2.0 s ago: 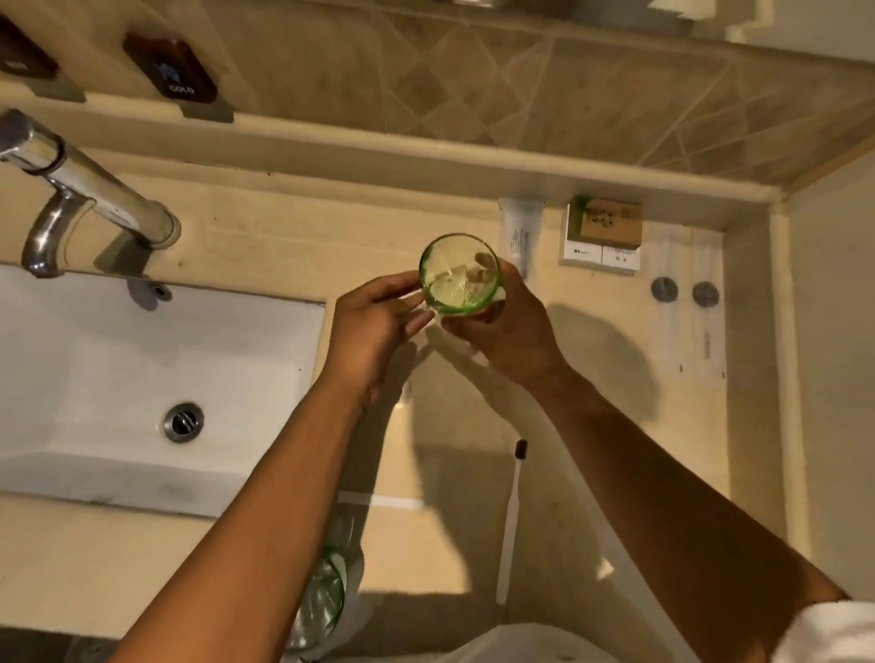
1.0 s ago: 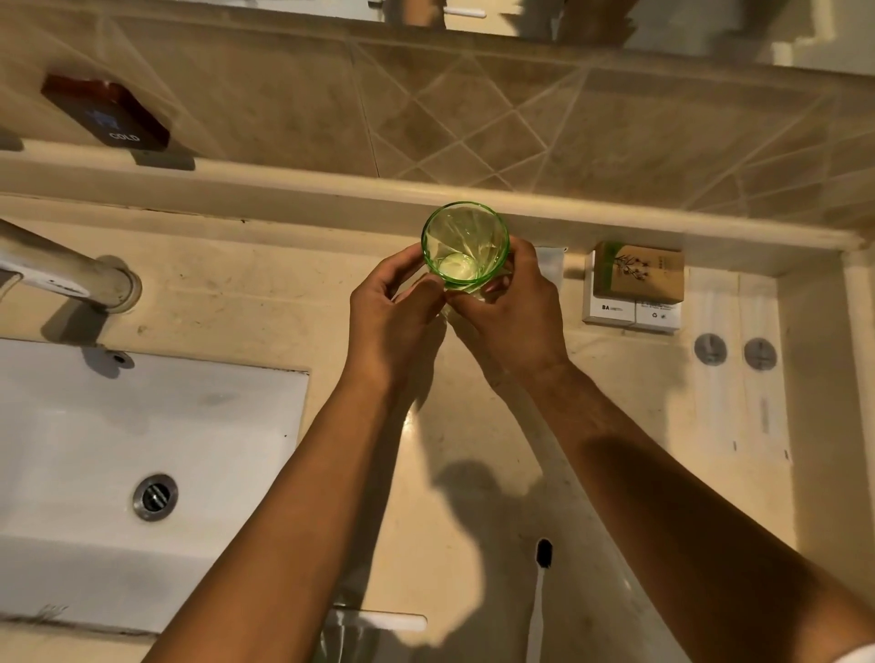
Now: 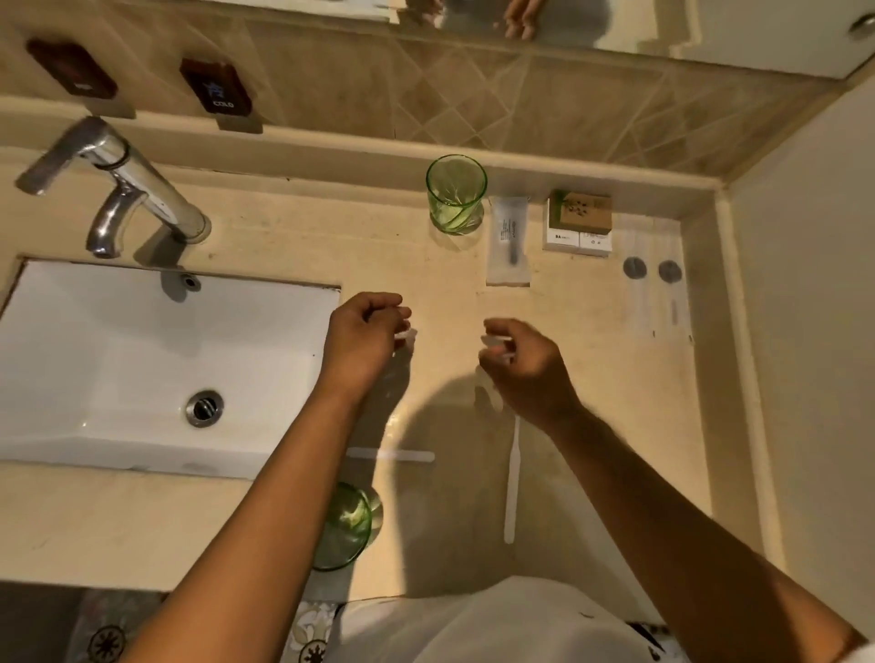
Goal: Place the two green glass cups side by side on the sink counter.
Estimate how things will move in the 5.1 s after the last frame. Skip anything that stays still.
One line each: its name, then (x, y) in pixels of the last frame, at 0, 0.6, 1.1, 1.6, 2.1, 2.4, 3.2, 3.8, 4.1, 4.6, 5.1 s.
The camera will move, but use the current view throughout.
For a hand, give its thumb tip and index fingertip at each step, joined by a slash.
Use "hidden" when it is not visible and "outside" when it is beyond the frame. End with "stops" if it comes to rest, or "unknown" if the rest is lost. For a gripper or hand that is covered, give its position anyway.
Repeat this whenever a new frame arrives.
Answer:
green glass cup: (342, 525) (342, 525) (346, 505) (346, 507) (344, 376) (354, 267) (372, 185) stops
white toothbrush with black bristles: (513, 474) (513, 474) (513, 474) (513, 474) (513, 474) (513, 474) (513, 474) (513, 474) (513, 474) (513, 474) (518, 453)
left hand: (393, 317)/(402, 305) (245, 582)/(256, 558) (296, 575)/(291, 509) (310, 548)/(316, 492) (310, 418)/(315, 370) (326, 293)/(327, 259) (359, 216)/(358, 181) (366, 213)/(357, 177) (346, 243)/(345, 211) (374, 416)/(386, 407) (385, 405)/(387, 370)
right hand: (481, 356)/(487, 332) (407, 540)/(396, 497) (367, 566)/(371, 494) (320, 549)/(345, 495) (338, 416)/(357, 373) (344, 298)/(371, 260) (366, 219)/(391, 188) (365, 221)/(388, 192) (376, 247)/(394, 220) (450, 406)/(453, 404) (504, 467)/(518, 461)

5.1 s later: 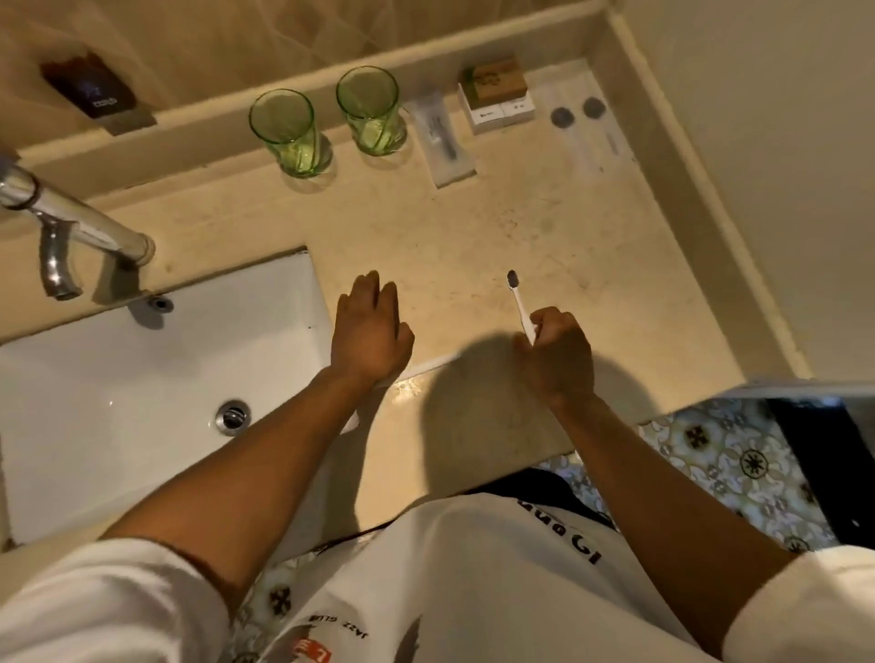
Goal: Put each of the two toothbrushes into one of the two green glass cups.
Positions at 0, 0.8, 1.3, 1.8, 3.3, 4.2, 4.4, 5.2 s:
white toothbrush with black bristles: (528, 321) (417, 123) (395, 24) (384, 57) (387, 54) hidden hidden hidden
white toothbrush with black bristles: (421, 368) (421, 368) (421, 368) (421, 368) (421, 368) (421, 368) (397, 388) (452, 325)
left hand: (396, 329)/(384, 300) (390, 267)/(363, 235) stops
right hand: (521, 335)/(531, 326) (413, 122)/(419, 132) (382, 18)/(386, 34) (376, 56)/(379, 76) (387, 68)/(397, 77) (416, 363)/(415, 348) (412, 384)/(412, 373) (460, 322)/(465, 319)

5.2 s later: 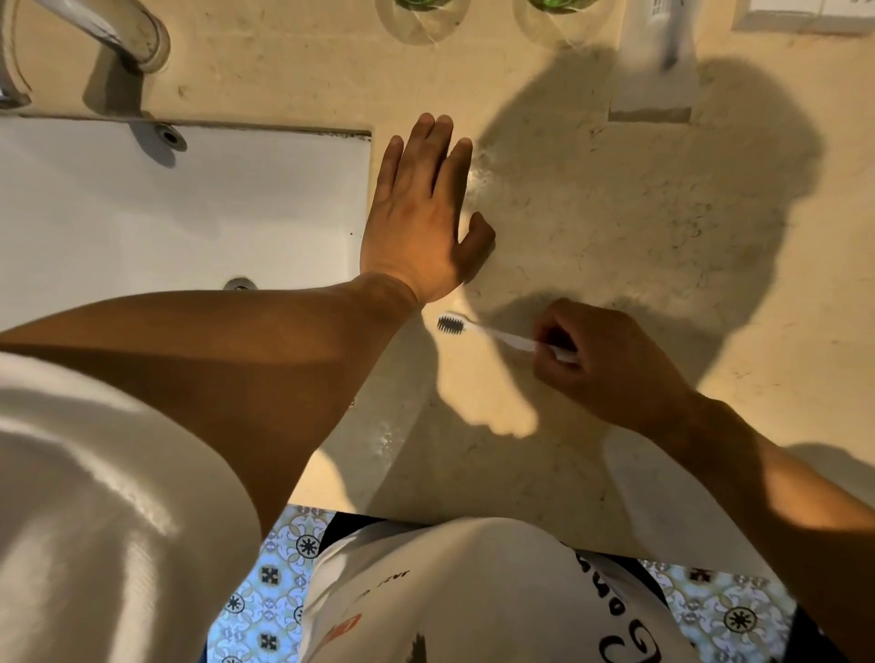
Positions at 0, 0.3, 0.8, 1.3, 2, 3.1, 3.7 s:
white toothbrush with black bristles: (520, 342) (588, 217) outside outside outside outside outside
right hand: (532, 348)/(541, 348) (586, 228)/(577, 243) outside outside outside outside outside

